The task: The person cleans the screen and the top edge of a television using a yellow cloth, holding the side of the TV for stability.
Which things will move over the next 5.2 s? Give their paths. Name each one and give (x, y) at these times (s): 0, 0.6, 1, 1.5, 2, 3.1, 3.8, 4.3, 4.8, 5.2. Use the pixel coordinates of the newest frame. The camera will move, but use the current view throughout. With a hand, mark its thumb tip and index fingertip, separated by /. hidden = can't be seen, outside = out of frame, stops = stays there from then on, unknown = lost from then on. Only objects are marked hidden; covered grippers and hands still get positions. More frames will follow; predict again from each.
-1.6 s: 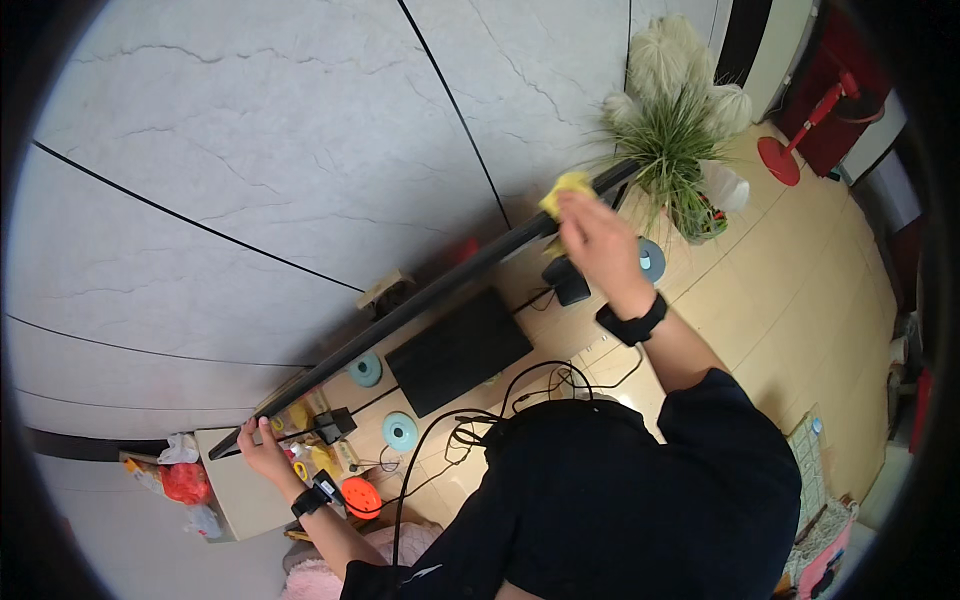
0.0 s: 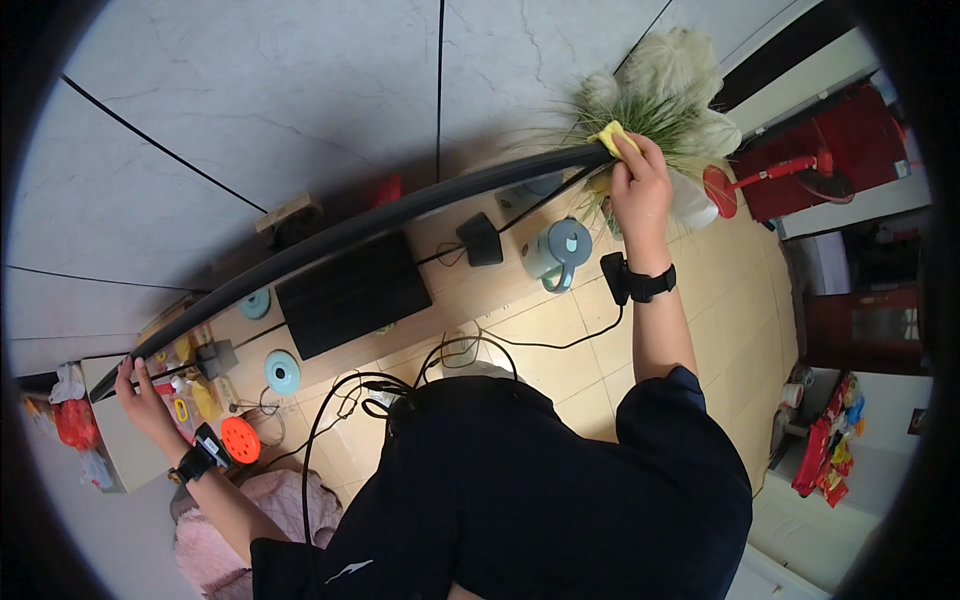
yellow cleaning cloth: (612, 139) (457, 169) (250, 264) (164, 322) (114, 362) (179, 414) (399, 421) (366, 505) (253, 502) (225, 495)
left hand: (135, 362)/(127, 360) (146, 362)/(134, 353) (157, 371)/(140, 352) (153, 399)/(141, 392) (197, 440)/(195, 433) (213, 442)/(209, 428) (225, 459)/(226, 450) (230, 489)/(230, 483) (208, 505)/(197, 477) (220, 498)/(220, 477)
right hand: (622, 163)/(617, 138) (470, 203)/(456, 168) (267, 301)/(242, 267) (179, 348)/(157, 319) (130, 381)/(107, 360) (171, 400)/(157, 385) (428, 445)/(415, 408) (384, 518)/(369, 499) (258, 508)/(245, 488) (223, 492)/(211, 481)

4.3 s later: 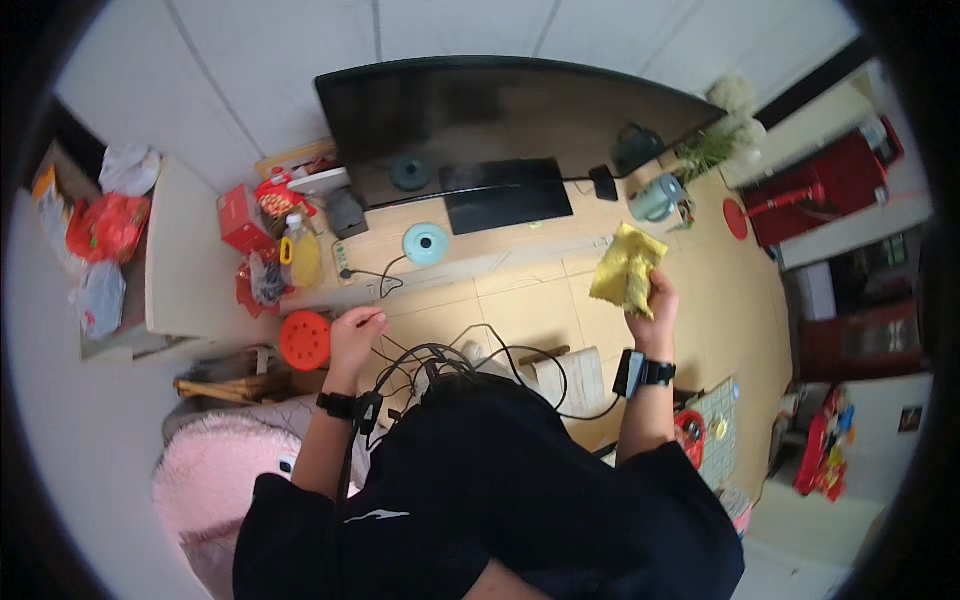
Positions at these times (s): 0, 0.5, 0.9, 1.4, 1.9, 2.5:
yellow cleaning cloth: (629, 268) (539, 242) (480, 245) (388, 221) (358, 223) (347, 204)
left hand: (379, 316)/(378, 311) (434, 262)/(425, 229) (462, 253)/(466, 233) (375, 221)/(389, 220) (341, 217)/(361, 213) (337, 206)/(355, 202)
right hand: (651, 270)/(638, 255) (564, 233)/(550, 214) (496, 229)/(481, 215) (446, 173)/(436, 163) (402, 189)/(398, 182) (359, 206)/(364, 185)

